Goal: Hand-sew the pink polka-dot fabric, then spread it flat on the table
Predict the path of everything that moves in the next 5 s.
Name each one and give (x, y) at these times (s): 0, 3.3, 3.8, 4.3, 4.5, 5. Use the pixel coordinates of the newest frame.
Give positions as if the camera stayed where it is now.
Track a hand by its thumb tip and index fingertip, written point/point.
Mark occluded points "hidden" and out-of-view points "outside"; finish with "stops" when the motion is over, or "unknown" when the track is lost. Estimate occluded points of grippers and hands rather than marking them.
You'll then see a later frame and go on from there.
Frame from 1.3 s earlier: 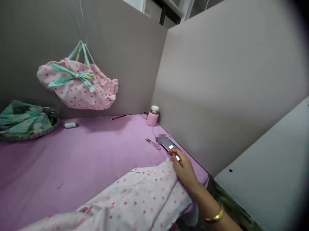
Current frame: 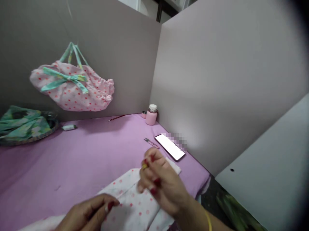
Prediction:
pink polka-dot fabric piece: hidden (107, 223) (107, 222) (107, 221) outside outside
right hand: (148, 160)/(148, 162) (135, 177)/(137, 179) unknown

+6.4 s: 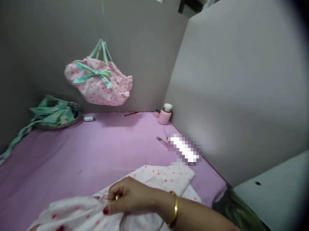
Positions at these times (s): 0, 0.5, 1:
pink polka-dot fabric piece: (133, 217) (134, 215) (126, 221)
right hand: (103, 219)/(114, 210) (108, 217)/(118, 208) (106, 211)/(120, 205)

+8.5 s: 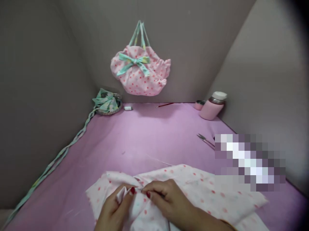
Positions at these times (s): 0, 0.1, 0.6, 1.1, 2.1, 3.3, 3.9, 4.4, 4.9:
left hand: (135, 190)/(135, 197) (133, 185)/(134, 197) (135, 186)/(140, 188) (135, 186)/(140, 189) (135, 192)/(137, 198) (136, 189)/(137, 198) (137, 188)/(137, 197) (135, 189)/(136, 196) (135, 194)/(137, 199)
right hand: (151, 193)/(137, 192) (151, 195)/(136, 195) (150, 195)/(136, 197) (150, 195)/(137, 198) (149, 197)/(135, 198) (146, 196)/(137, 194) (144, 194)/(139, 199) (145, 196)/(137, 197) (148, 196)/(137, 201)

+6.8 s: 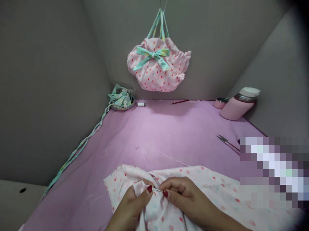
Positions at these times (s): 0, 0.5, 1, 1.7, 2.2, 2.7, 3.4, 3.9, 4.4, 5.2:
left hand: (154, 187)/(154, 189) (156, 185)/(157, 191) (152, 183)/(154, 191) (152, 184)/(154, 194) (152, 182)/(153, 195) (153, 183)/(156, 185) (155, 189)/(154, 192) (152, 183)/(154, 191) (154, 189)/(152, 195) (153, 183)/(153, 195)

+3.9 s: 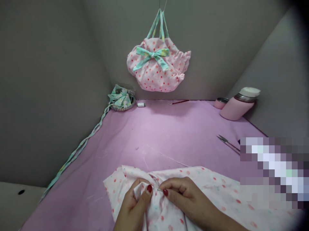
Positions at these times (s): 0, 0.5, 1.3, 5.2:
pink polka-dot fabric piece: (200, 192) (200, 193) (200, 194) (211, 222)
left hand: (152, 185)/(154, 192) (154, 190)/(152, 197) (153, 184)/(153, 196) (169, 209)/(169, 209)
right hand: (163, 191)/(154, 192) (164, 191)/(154, 193) (164, 191)/(157, 196) (170, 199)/(169, 210)

